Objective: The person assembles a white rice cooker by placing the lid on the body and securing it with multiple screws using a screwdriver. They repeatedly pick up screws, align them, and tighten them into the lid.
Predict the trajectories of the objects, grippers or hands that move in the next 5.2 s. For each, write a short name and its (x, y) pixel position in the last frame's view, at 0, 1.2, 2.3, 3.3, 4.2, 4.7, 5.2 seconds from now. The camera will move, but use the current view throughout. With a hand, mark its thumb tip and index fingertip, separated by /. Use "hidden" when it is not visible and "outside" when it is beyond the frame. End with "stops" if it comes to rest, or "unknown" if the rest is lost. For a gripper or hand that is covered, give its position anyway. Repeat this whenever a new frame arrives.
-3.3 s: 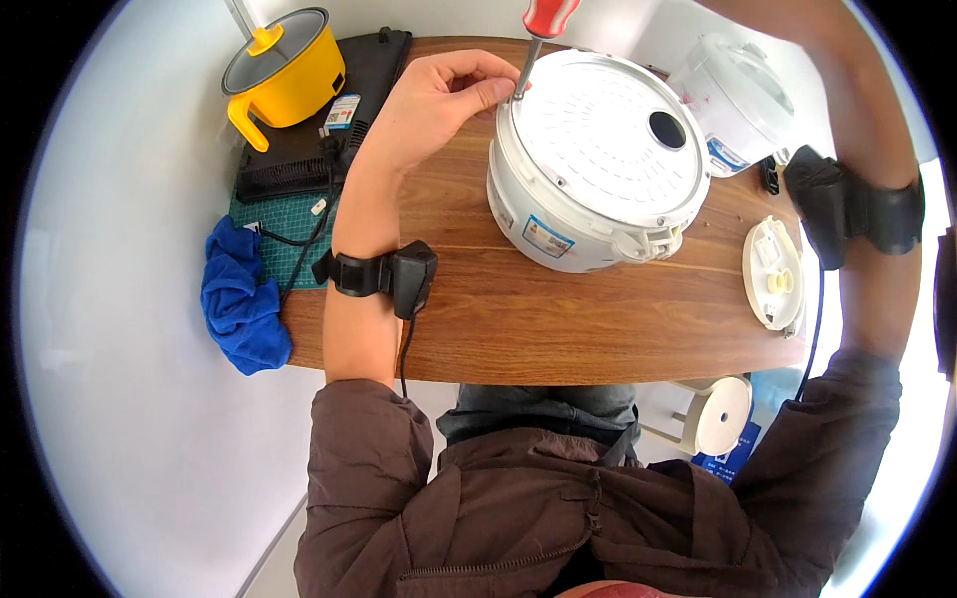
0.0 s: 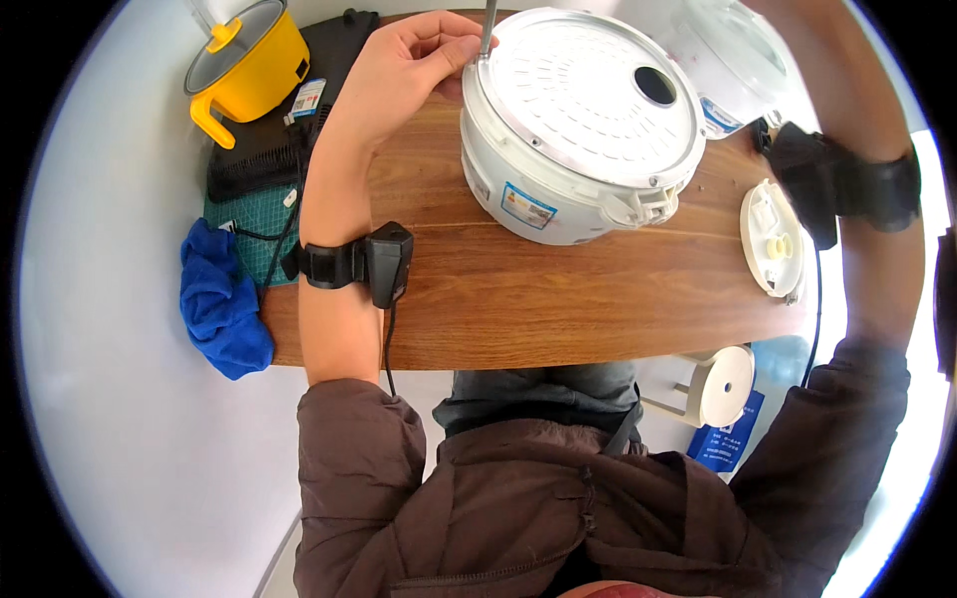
red and white striped screwdriver: hidden (791, 297) (764, 321) (760, 313) (869, 254) (851, 205) (849, 207)
left hand: (458, 46)/(472, 43) (759, 273)/(763, 267) (738, 215)/(736, 212) (738, 229)/(737, 216) (825, 210)/(832, 210) (807, 142)/(812, 122) (799, 147)/(805, 125)

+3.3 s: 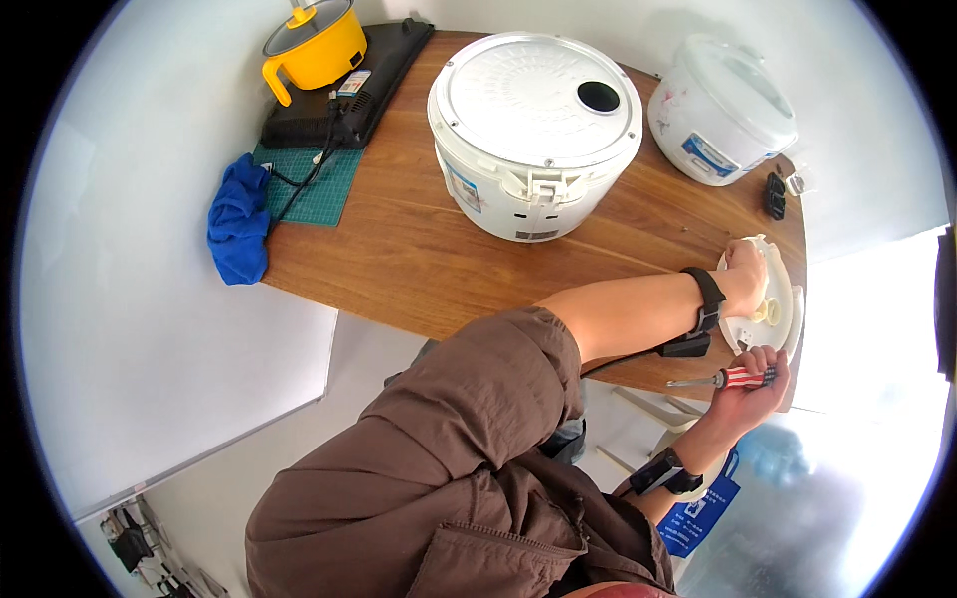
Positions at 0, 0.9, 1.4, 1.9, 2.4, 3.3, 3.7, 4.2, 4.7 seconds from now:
red and white striped screwdriver: (728, 378) (861, 325) (837, 252) (838, 260) (842, 254) (848, 266) (849, 259) (869, 274) outside
left hand: (735, 295)/(738, 283) (791, 242)/(801, 244) (738, 137)/(752, 121) (733, 147)/(750, 129) (731, 131)/(748, 118) (727, 131)/(745, 112) (729, 134)/(746, 114) (769, 175)/(766, 148) (476, 102)/(473, 89)
right hand: (784, 352)/(774, 361) (910, 342)/(902, 343) (908, 288)/(897, 295) (908, 311)/(904, 299) (909, 318)/(904, 306) (913, 340)/(905, 321) (912, 320)/(904, 305) (925, 316)/(915, 319) unknown

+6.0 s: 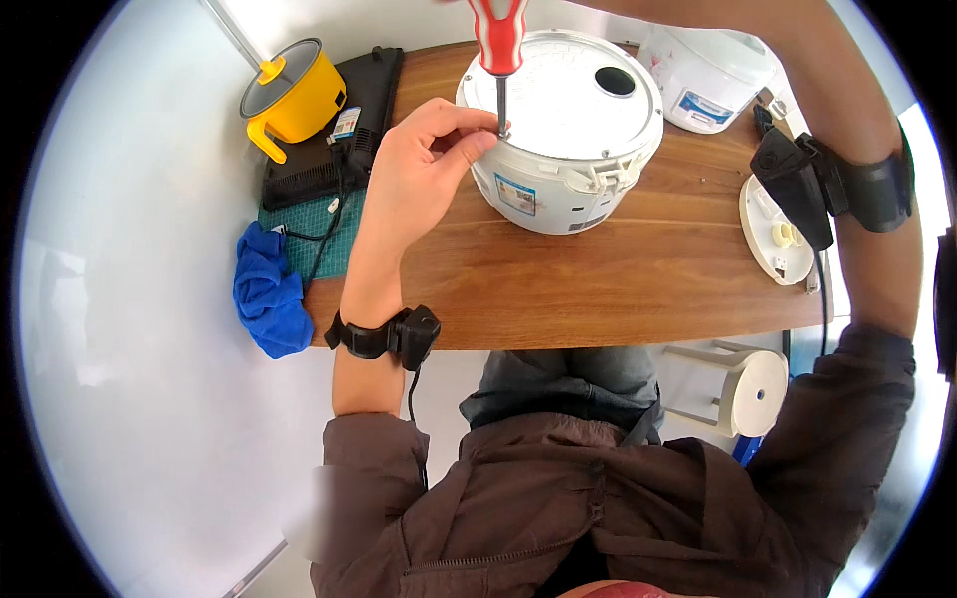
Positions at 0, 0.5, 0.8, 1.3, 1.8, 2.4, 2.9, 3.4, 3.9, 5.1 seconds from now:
red and white striped screwdriver: (501, 57) (493, 61) (487, 67) (477, 75) (480, 76) (459, 81) (498, 64) (492, 70) (833, 156) (770, 308)
small silver screw: (502, 136) (505, 136) (494, 140) (496, 141) (492, 143) (489, 144) (496, 140) (479, 144) hidden hidden
left hand: (485, 141)/(490, 130) (488, 145)/(495, 129) (485, 145)/(493, 128) (488, 148)/(492, 132) (485, 148)/(490, 133) (484, 144)/(490, 129) (485, 143)/(491, 127) (480, 138)/(491, 125) (579, 208)/(592, 183) (733, 189)/(732, 185)

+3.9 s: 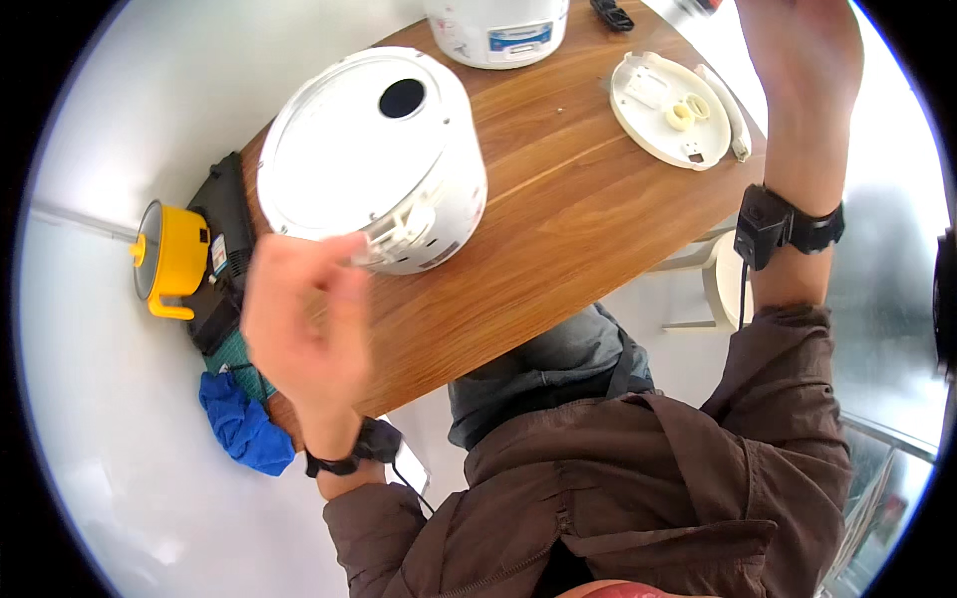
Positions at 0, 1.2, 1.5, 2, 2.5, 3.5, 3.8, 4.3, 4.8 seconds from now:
red and white striped screwdriver: (700, 6) (712, 209) (739, 172) (757, 163) (739, 157) outside (288, 3) (283, 21) (298, 4)
small silver screw: hidden hidden (669, 118) (670, 146) (615, 141) (353, 60) (354, 63) (341, 79) (361, 61)
left hand: (381, 260)/(371, 232) (619, 96)/(616, 93) (664, 114)/(665, 113) (660, 139)/(662, 135) (607, 149)/(600, 133) (335, 57)/(339, 55) (339, 61)/(344, 59) (328, 79)/(335, 73) (349, 65)/(357, 58)

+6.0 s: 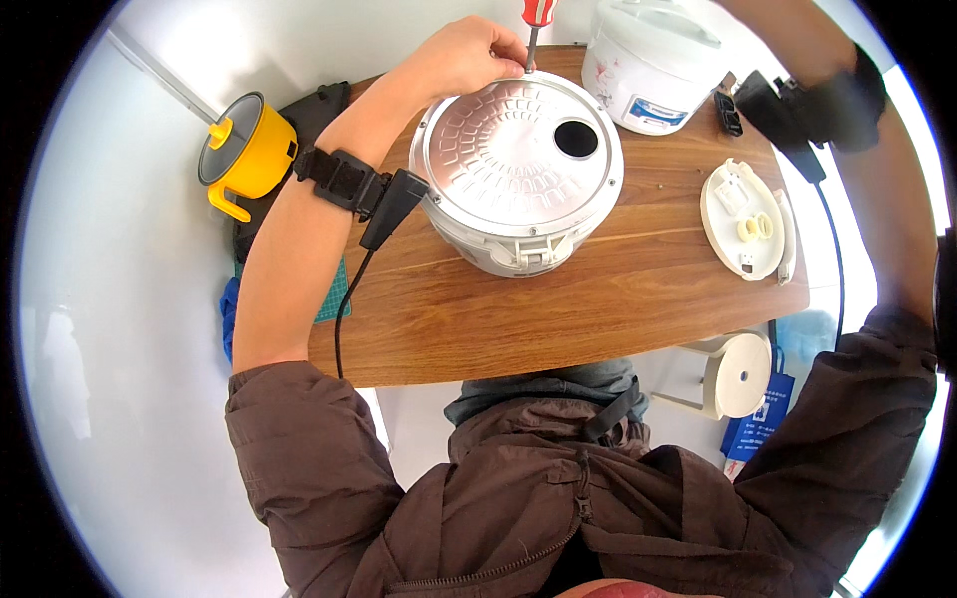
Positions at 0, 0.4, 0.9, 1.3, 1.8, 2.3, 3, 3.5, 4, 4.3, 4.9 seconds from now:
red and white striped screwdriver: (537, 19) (550, 21) (551, 16) (542, 18) (556, 16) (535, 19) (726, 187) (771, 258) (743, 271) (741, 270) (735, 276)
small silver screw: (659, 185) (659, 185) (659, 185) (659, 185) (659, 185) (659, 185) (659, 185) hidden hidden hidden (714, 233)
left hand: (519, 70)/(524, 67) (526, 71)/(532, 67) (523, 71)/(525, 67) (518, 73)/(519, 68) (528, 71)/(531, 67) (518, 75)/(519, 72) (559, 55)/(567, 47) (662, 207)/(668, 197) (648, 189)/(652, 185) (649, 183)/(651, 179) (705, 232)/(708, 210)

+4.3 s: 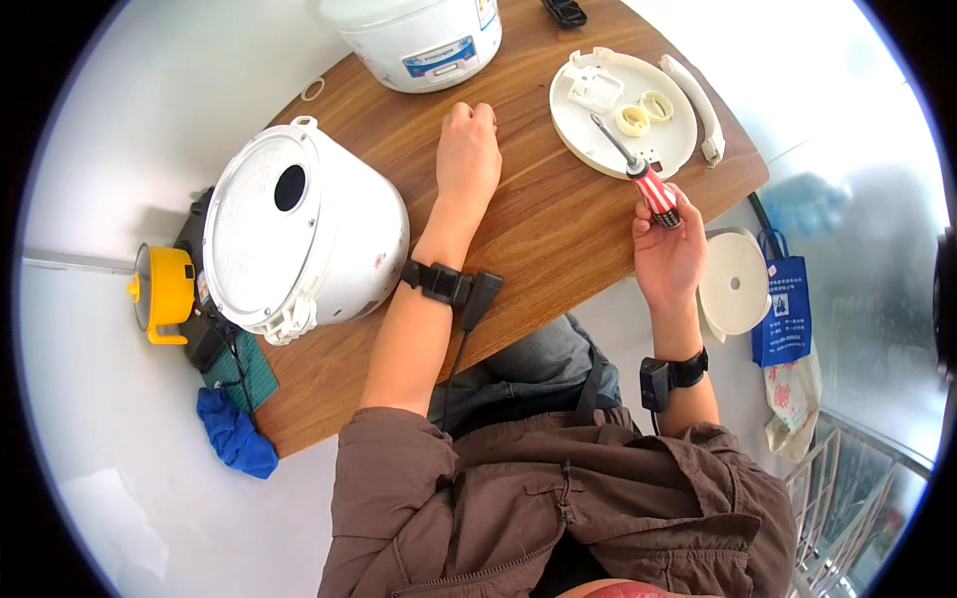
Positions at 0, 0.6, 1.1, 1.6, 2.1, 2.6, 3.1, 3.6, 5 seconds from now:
red and white striped screwdriver: (641, 173) (626, 188) (611, 206) (575, 233) (169, 228) (215, 115) (230, 117) (155, 251) (241, 208)
small silver screw: hidden (523, 158) hidden hidden hidden (250, 193) (266, 195) (292, 191) (334, 196)
left hand: (490, 131)/(490, 127) (516, 163)/(499, 135) (465, 215)/(453, 193) (395, 268)/(377, 262) (283, 203)/(272, 174) (239, 217)/(236, 186) (244, 217)/(242, 188) (280, 205)/(269, 176) (316, 202)/(316, 183)
right hand: (682, 197)/(664, 184) (688, 197)/(674, 183) (686, 213)/(672, 186) (682, 314)/(722, 215) unknown

